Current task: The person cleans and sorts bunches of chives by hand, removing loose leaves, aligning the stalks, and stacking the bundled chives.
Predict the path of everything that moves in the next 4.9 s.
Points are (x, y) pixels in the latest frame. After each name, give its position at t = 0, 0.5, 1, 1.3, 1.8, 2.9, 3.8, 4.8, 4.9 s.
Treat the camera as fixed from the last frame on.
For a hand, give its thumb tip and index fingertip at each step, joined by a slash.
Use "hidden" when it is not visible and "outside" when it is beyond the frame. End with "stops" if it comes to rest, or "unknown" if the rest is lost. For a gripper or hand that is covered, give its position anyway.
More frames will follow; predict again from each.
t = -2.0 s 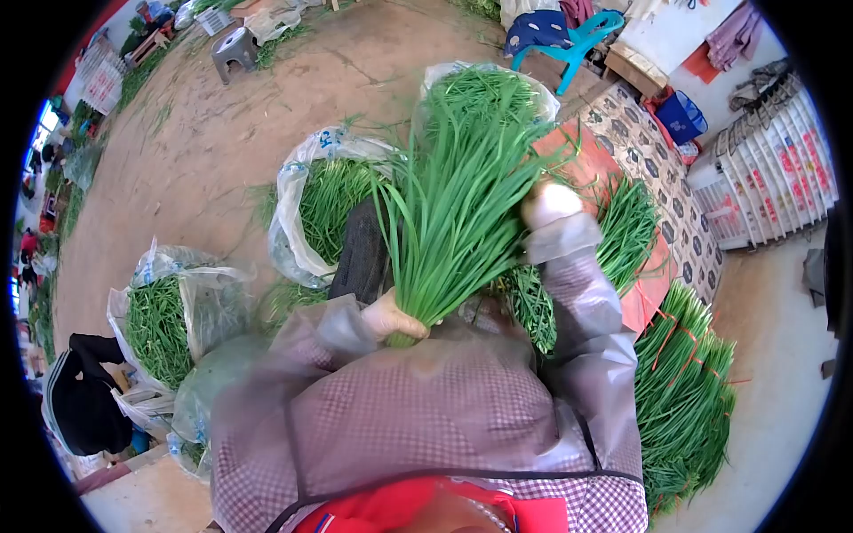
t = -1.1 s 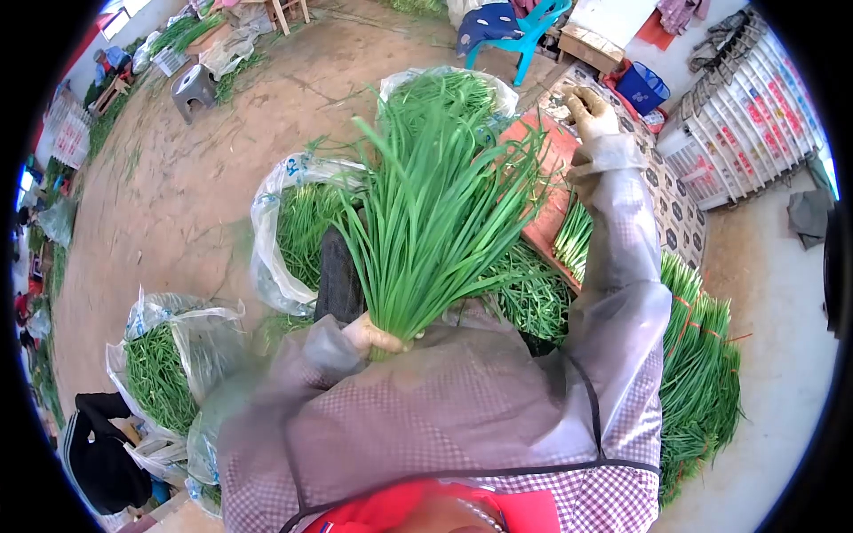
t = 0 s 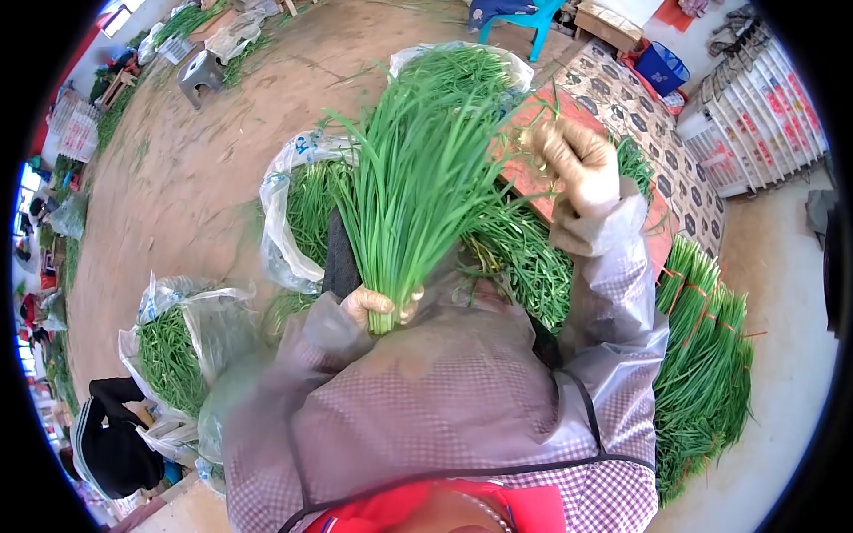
large bunch of green chives: (407, 207) (392, 197) (381, 200) (366, 203) (356, 200) (332, 200) (375, 184) (560, 148) (561, 161)
left hand: (389, 307)/(417, 277) (360, 288)/(396, 275) (362, 287)/(402, 259) (358, 282)/(402, 241) (353, 275)/(386, 238) (340, 273)/(369, 214) (390, 277)/(402, 241) (507, 275)/(487, 184) (514, 281)/(487, 193)
right hand: (541, 140)/(531, 130) (447, 219)/(448, 237) (440, 202)/(431, 219) (443, 214)/(432, 225) (424, 236)/(424, 236) (450, 213)/(458, 189) (387, 236)/(386, 188) (537, 194)/(525, 155) (541, 212)/(517, 175)

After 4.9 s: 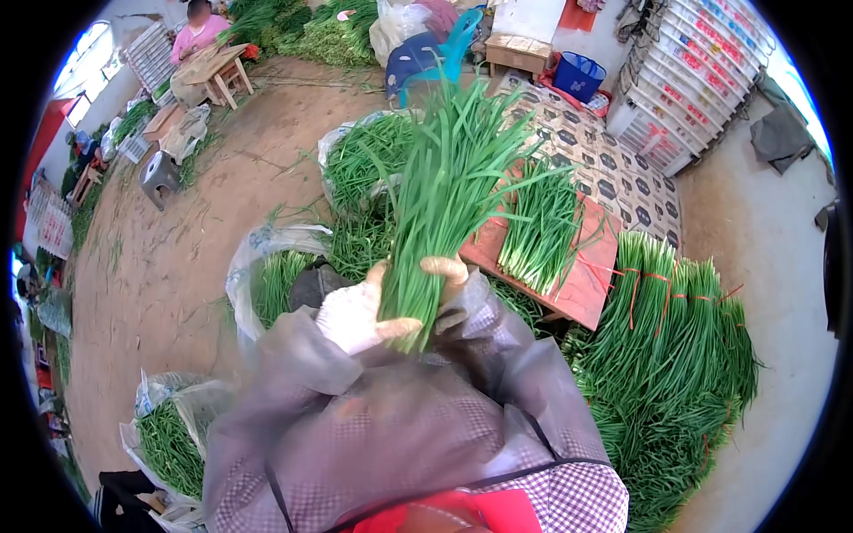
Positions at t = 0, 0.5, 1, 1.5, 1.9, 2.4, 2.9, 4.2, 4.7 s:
large bunch of green chives: (437, 213) (397, 254) (392, 269) (430, 241) (491, 215) (522, 206) (527, 217) (530, 212) (514, 211)
left hand: (416, 331)/(383, 261) (407, 332)/(365, 258) (369, 326)/(354, 277) (377, 279)/(378, 274) (359, 257)/(376, 258) (457, 222)/(456, 210) (451, 219)/(459, 219) (371, 258)/(369, 239) (453, 235)/(454, 222)
right hand: (428, 265)/(405, 237) (405, 304)/(377, 280) (394, 299)/(370, 283) (427, 267)/(403, 250) (490, 230)/(466, 196) (516, 233)/(497, 210) (516, 237)/(495, 219) (536, 223)/(520, 188) (501, 233)/(487, 198)

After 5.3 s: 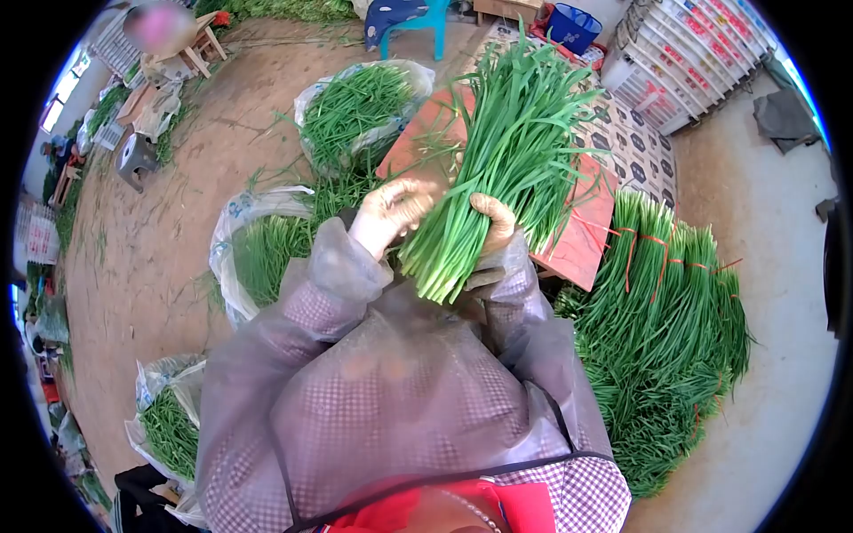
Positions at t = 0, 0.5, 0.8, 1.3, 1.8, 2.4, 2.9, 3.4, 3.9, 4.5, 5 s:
large bunch of green chives: (493, 173) (507, 179) (544, 172) (377, 155) (347, 187) (381, 167) (534, 166) (577, 178) (547, 168) stops
left hand: (422, 190)/(429, 184) (381, 197)/(389, 192) (364, 207)/(371, 198) (409, 204)/(412, 176) (362, 216)/(382, 198) (386, 225)/(403, 201) (538, 168)/(538, 177) (518, 169)/(499, 180) (548, 218)/(502, 175) (542, 218)/(500, 173) (538, 218)/(497, 171)
right hand: (480, 199)/(463, 164) (498, 194)/(483, 156) (546, 183)/(530, 147) (392, 218)/(424, 151) (353, 251)/(386, 170) (374, 212)/(377, 182) (527, 162)/(523, 142) (583, 159)/(575, 157) (534, 181)/(545, 160) (564, 205)/(566, 199) (528, 230)/(532, 224)

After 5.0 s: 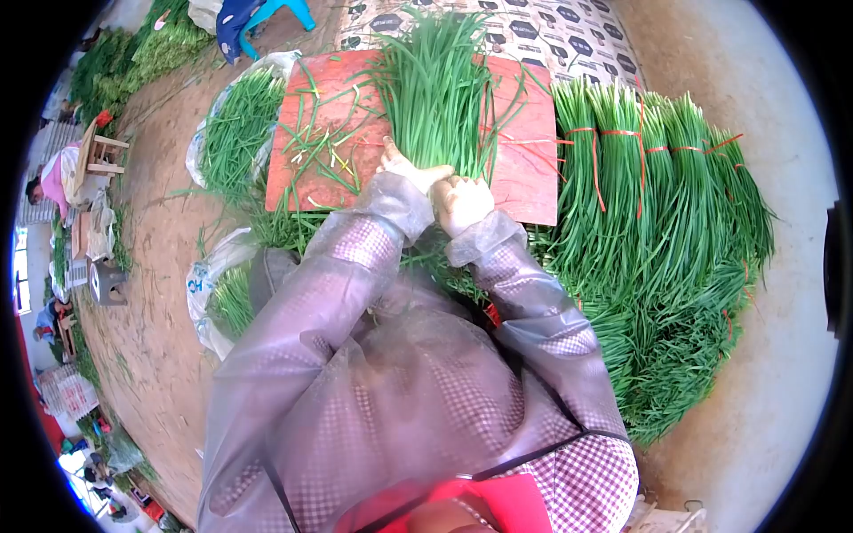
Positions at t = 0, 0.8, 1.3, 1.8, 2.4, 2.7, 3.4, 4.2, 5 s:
red plastic tie: (530, 141) (530, 141) (530, 141) (530, 141) (530, 141) (530, 141) (530, 141) hidden (494, 133)
right hand: (439, 197)/(441, 187) (468, 169)/(463, 159) (461, 165)/(460, 168) (458, 183)/(455, 170) (481, 173)/(481, 171) (472, 228)/(465, 226) (472, 160)/(475, 155) (463, 121)/(465, 116) (502, 150)/(502, 145)

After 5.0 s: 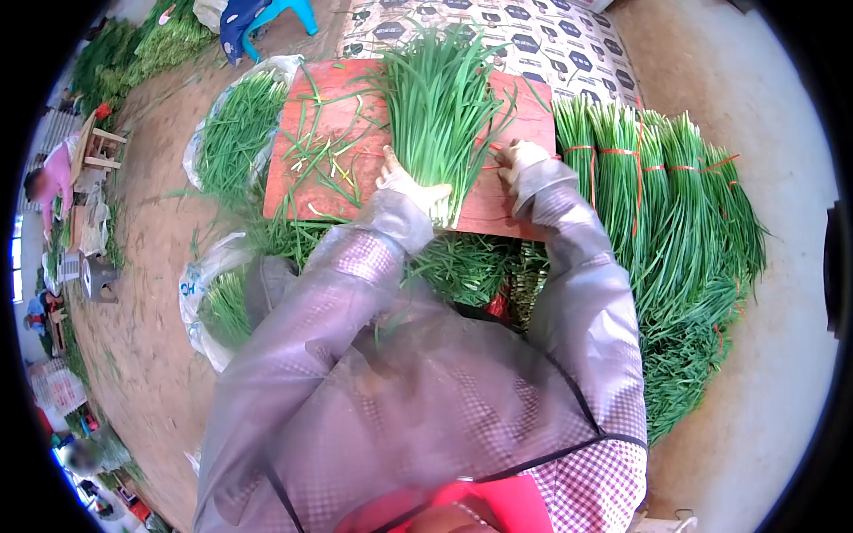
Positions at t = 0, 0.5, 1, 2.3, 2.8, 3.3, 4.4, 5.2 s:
large bunch of green chives: (436, 122) (436, 122) (438, 124) (425, 118) (426, 118) (428, 119) (426, 161) (499, 87)
red plastic tie: (496, 149) (492, 154) (411, 153) (375, 150) (375, 151) (370, 148) (321, 121) (274, 128)
right hand: (502, 167)/(503, 161) (493, 186)/(483, 180) (444, 168)/(443, 164) (389, 163)/(388, 155) (384, 159)/(386, 151) (386, 152)/(382, 152) (344, 131)/(334, 129) (304, 128)/(301, 130)

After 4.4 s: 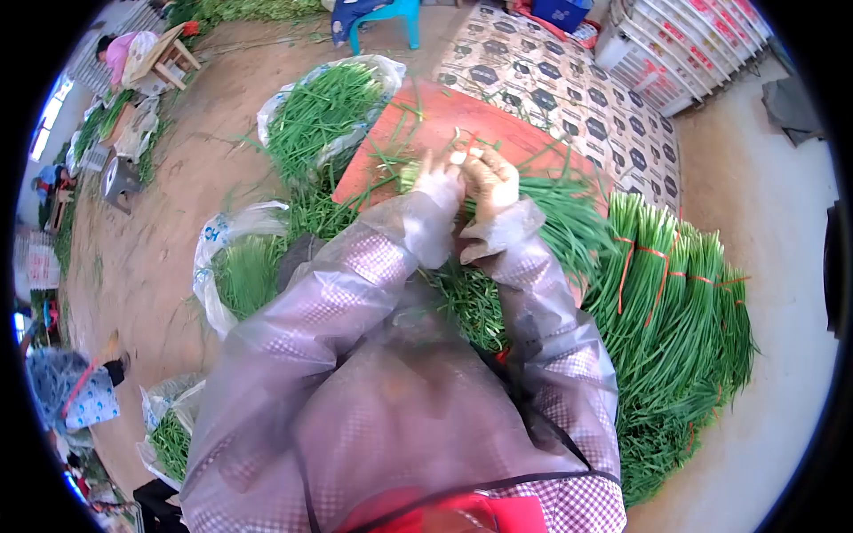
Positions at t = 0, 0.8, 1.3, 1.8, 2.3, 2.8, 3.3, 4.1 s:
large bunch of green chives: (513, 211) (610, 181) (511, 191) (479, 213) (498, 234) (488, 251) (547, 264) (593, 425)
red plastic tie: (464, 144) (472, 129) (480, 116) hidden hidden hidden hidden (562, 422)
left hand: (452, 214)/(460, 173) (495, 240)/(494, 195) (434, 217)/(453, 141) (436, 229)/(449, 193) (450, 226)/(456, 205) (446, 231)/(479, 198) (533, 228)/(601, 256) (368, 197)/(373, 140)
right hand: (468, 159)/(460, 153) (459, 144)/(455, 144) (477, 119)/(472, 128) (412, 247)/(404, 249) (428, 273)/(424, 273) (476, 265)/(505, 194) (518, 317)/(549, 274) (634, 444)/(637, 443)

